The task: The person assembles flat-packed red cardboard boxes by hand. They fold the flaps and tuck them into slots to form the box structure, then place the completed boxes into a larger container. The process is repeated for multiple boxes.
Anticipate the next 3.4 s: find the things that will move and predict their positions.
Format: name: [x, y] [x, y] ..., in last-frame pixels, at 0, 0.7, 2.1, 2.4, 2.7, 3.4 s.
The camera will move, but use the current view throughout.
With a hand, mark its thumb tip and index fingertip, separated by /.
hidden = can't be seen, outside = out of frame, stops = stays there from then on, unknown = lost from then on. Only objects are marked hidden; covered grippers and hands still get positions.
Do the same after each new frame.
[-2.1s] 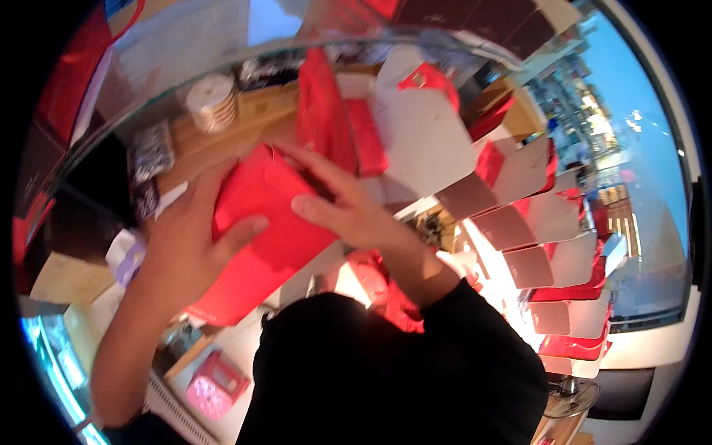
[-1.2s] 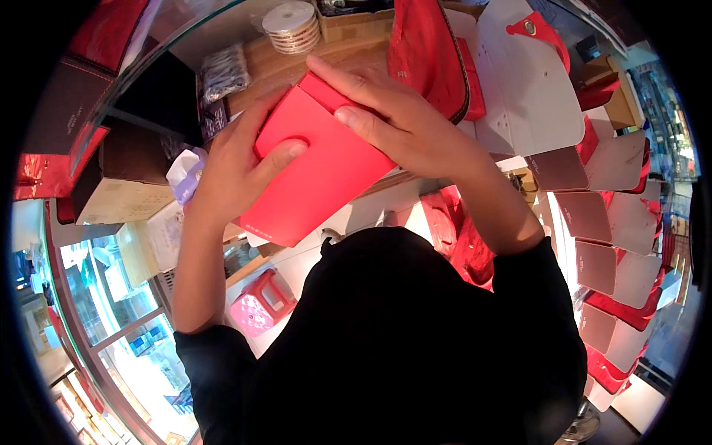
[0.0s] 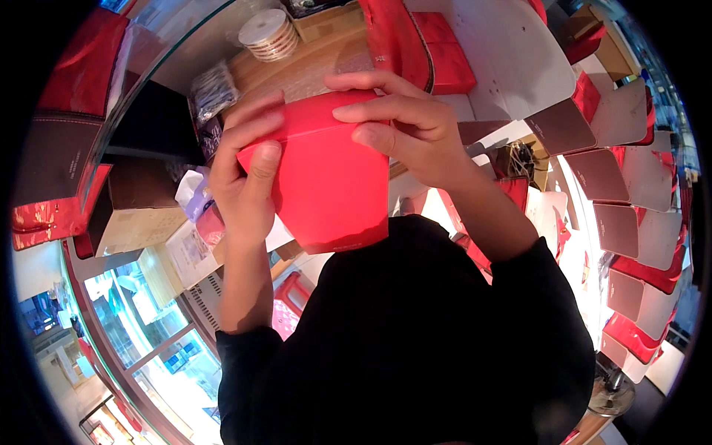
small red cardboard box: [326, 172] [437, 147] [557, 187] [570, 116] [557, 72] [444, 51]
red gift carrier box with handles: [451, 61] [451, 61] [451, 61] [451, 61] [451, 61] [436, 95]
left hand: [278, 141]/[277, 119] [409, 186]/[386, 76] [480, 162]/[516, 49] [491, 120]/[562, 63] [484, 70]/[520, 3] [370, 85]/[374, 40]
right hand: [358, 148]/[338, 117] [496, 149]/[492, 117] [590, 156]/[615, 102] [610, 191]/[673, 152] [597, 94]/[598, 41] [493, 70]/[473, 29]

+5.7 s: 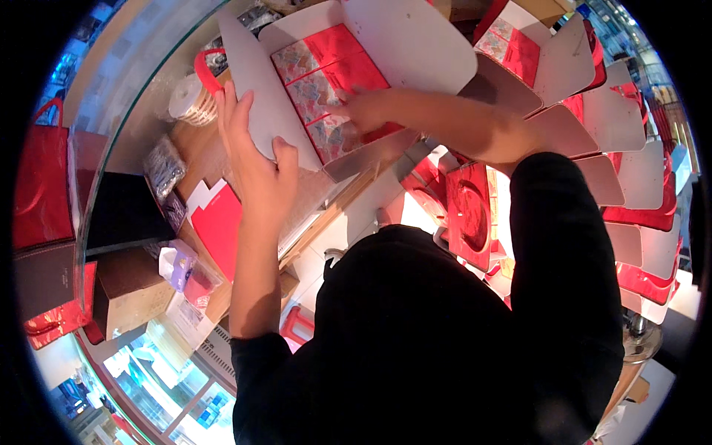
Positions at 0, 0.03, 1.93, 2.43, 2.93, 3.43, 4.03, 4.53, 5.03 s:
small red cardboard box: [349, 132] [348, 133] [492, 377] [492, 377] [492, 377] [492, 377] hidden hidden hidden
red gift carrier box with handles: [336, 95] [335, 92] [433, 443] [487, 422] [500, 382] [493, 377] [493, 377] hidden hidden
red gift carrier box with handles: hidden hidden hidden [423, 371] [423, 371] [423, 371] [453, 397] [494, 433] [426, 422]
left hand: [277, 142]/[251, 94] [279, 140]/[247, 94] [467, 415]/[475, 402] [436, 363]/[436, 357] [413, 345]/[410, 336] [411, 361]/[406, 354] [383, 367]/[384, 361] [409, 404]/[430, 389] [380, 352]/[357, 344]
right hand: [349, 140]/[320, 109] [347, 140]/[323, 109] outside outside [489, 395]/[487, 397] [435, 366]/[418, 370] [442, 413]/[443, 408] outside/[484, 443] [425, 439]/[422, 424]

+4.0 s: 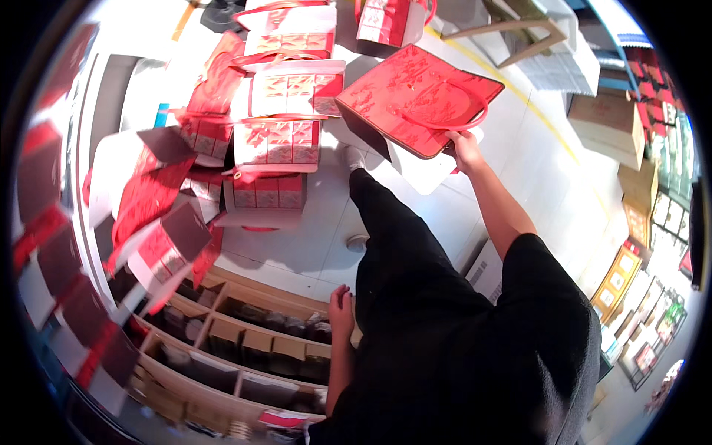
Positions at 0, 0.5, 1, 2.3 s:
red gift carrier box with handles: [416, 111] [289, 286] outside [181, 432]
left hand: [347, 296]/[345, 288] [371, 294]/[320, 296] [282, 372]/[271, 401] [213, 409]/[211, 416]
right hand: [446, 132]/[440, 128] [382, 289]/[353, 279] outside [180, 419]/[176, 421]

